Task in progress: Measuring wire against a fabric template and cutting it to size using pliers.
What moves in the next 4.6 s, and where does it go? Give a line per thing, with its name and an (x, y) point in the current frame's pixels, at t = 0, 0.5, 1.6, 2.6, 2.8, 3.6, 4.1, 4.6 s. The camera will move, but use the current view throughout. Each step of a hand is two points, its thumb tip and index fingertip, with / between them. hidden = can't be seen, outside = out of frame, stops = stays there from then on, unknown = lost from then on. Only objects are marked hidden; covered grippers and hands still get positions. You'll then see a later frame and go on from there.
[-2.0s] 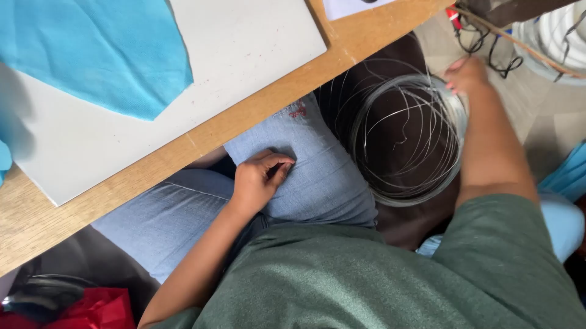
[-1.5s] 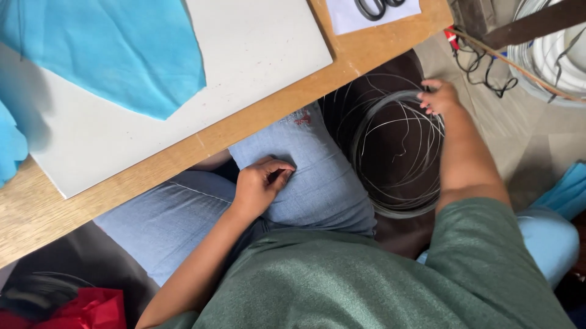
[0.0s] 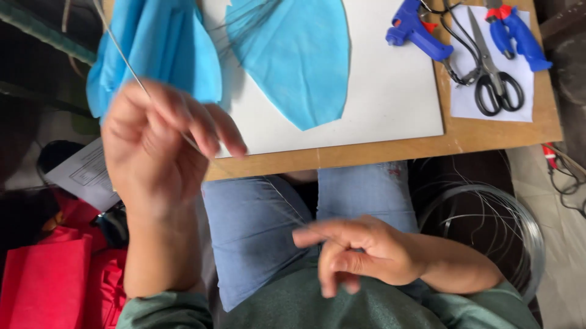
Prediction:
long silver wire piece: (197, 146) (296, 83) (290, 36) (300, 58) (310, 63) (300, 57) (305, 82) (309, 86)
left hand: (164, 112)/(180, 122) outside outside (289, 32)/(276, 6) (312, 59)/(311, 36) (307, 44)/(311, 55) (283, 33)/(290, 36) outside/(271, 11)
right hand: (336, 262)/(297, 235) (345, 182)/(328, 181) (327, 90)/(307, 101) (346, 140)/(328, 140) (343, 146)/(323, 141) (330, 112)/(316, 114) (326, 137)/(316, 149) (347, 170)/(338, 180)

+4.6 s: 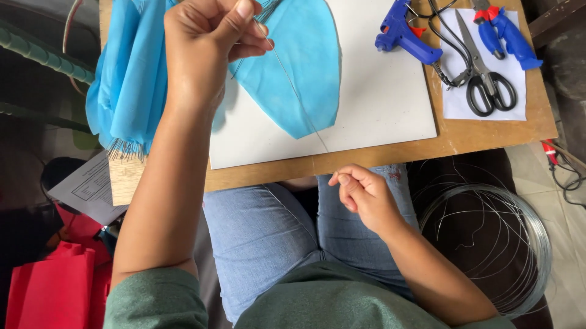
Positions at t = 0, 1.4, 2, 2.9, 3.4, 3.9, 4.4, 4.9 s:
long silver wire piece: (298, 96) (315, 120) (332, 180) (309, 163) (311, 164) (315, 163) (313, 164) (311, 159)
left hand: (250, 2)/(255, 27) (299, 92)/(296, 71) (332, 169)/(331, 156) (320, 166)/(318, 160) (312, 162)/(311, 155) (309, 153)/(308, 150) (293, 135)/(290, 131) (281, 121)/(279, 115)
right hand: (342, 176)/(333, 187) (352, 193)/(338, 187) (367, 209)/(354, 204) (340, 196)/(328, 182) (364, 220)/(351, 205) (371, 236)/(360, 217) (368, 243)/(355, 225) (361, 230)/(347, 211)

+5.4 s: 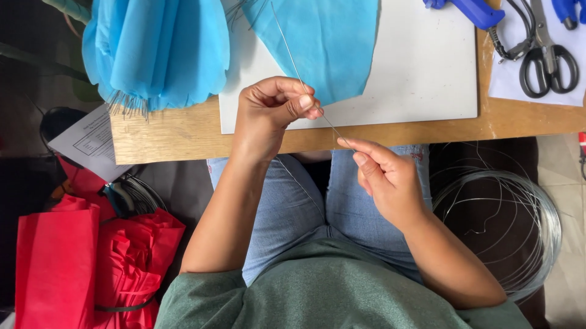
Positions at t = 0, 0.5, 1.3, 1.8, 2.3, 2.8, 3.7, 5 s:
long silver wire piece: (335, 131) (331, 139) (332, 144) (330, 137) (355, 135) (349, 135) (330, 130) (337, 130)
left hand: (313, 99)/(310, 92) (315, 86)/(311, 76) (290, 47)/(287, 43) (272, 22)/(271, 23) (341, 100)/(340, 93) (339, 102)/(335, 99) (293, 68)/(298, 84) (311, 78)/(309, 71)
right hand: (359, 156)/(344, 142) (351, 175)/(334, 159) (358, 192)/(341, 175) (368, 194)/(354, 186) (374, 177)/(360, 169) (374, 181)/(360, 174) (365, 185)/(345, 178) (384, 206)/(368, 187)

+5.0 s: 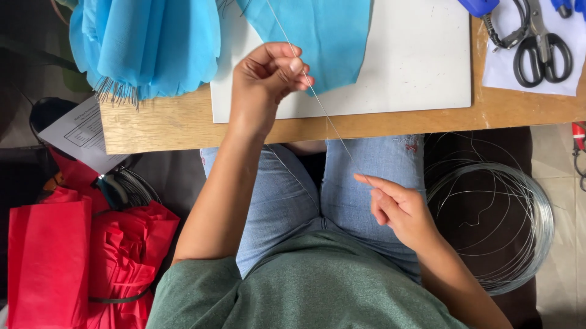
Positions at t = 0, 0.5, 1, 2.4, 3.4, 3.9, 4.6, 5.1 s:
long silver wire piece: (328, 117) (337, 129) (389, 145) (347, 83) (328, 80) (431, 72) (488, 49) (481, 60)
left hand: (300, 63)/(298, 55) (301, 59)/(296, 53) (387, 153)/(388, 146) (354, 74)/(352, 60) outside outside outside outside
right hand: (375, 194)/(360, 175) (380, 203)/(364, 195) (437, 209)/(423, 171) (364, 112)/(349, 106) (354, 139)/(338, 143) (418, 138)/(400, 137) (448, 135)/(427, 133) (443, 138)/(422, 137)

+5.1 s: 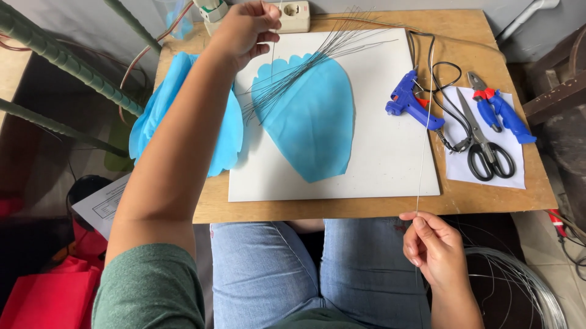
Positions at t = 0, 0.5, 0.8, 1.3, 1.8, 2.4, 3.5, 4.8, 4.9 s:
long silver wire piece: (422, 164) (399, 177) (361, 194) (359, 190) (358, 186) (350, 160) stops
short dark wire piece: (273, 57) (355, 117) (352, 137) (319, 151) (331, 172) (298, 145) (309, 160) stops
left hand: (276, 19)/(276, 20) (357, 172)/(358, 173) (350, 183)/(352, 183) (355, 208)/(354, 200) (362, 217)/(360, 209) (337, 201)/(334, 191) (334, 198)/(336, 195) (332, 189)/(334, 188) (331, 189)/(334, 188)
right hand: (418, 220)/(402, 218) (387, 207)/(380, 199) (363, 230)/(358, 225) (370, 243)/(364, 245) (367, 231)/(361, 229) (362, 154)/(374, 145) (350, 230)/(347, 227) (356, 226)/(343, 215) (356, 228)/(343, 217)

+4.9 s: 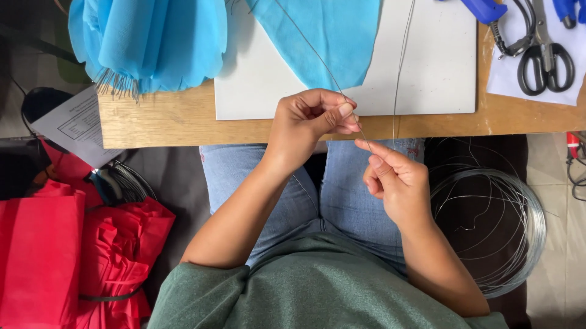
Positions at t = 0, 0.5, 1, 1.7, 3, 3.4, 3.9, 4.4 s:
short dark wire piece: (325, 66) (313, 68) (318, 67) (319, 76) (347, 61) (334, 66) (357, 76) (335, 62)
left hand: (351, 107)/(354, 106) (322, 80)/(325, 77) (330, 83)/(335, 86) (305, 49)/(310, 50) (350, 60)/(342, 63) (313, 15)/(309, 18) (369, 102)/(364, 99) (368, 106)/(365, 103)
right hand: (373, 155)/(358, 142) (373, 171)/(359, 160) (369, 158)/(358, 137) (371, 176)/(363, 151) (372, 157)/(370, 132) (375, 160)/(366, 140) (379, 138)/(377, 126) (382, 145)/(381, 135)

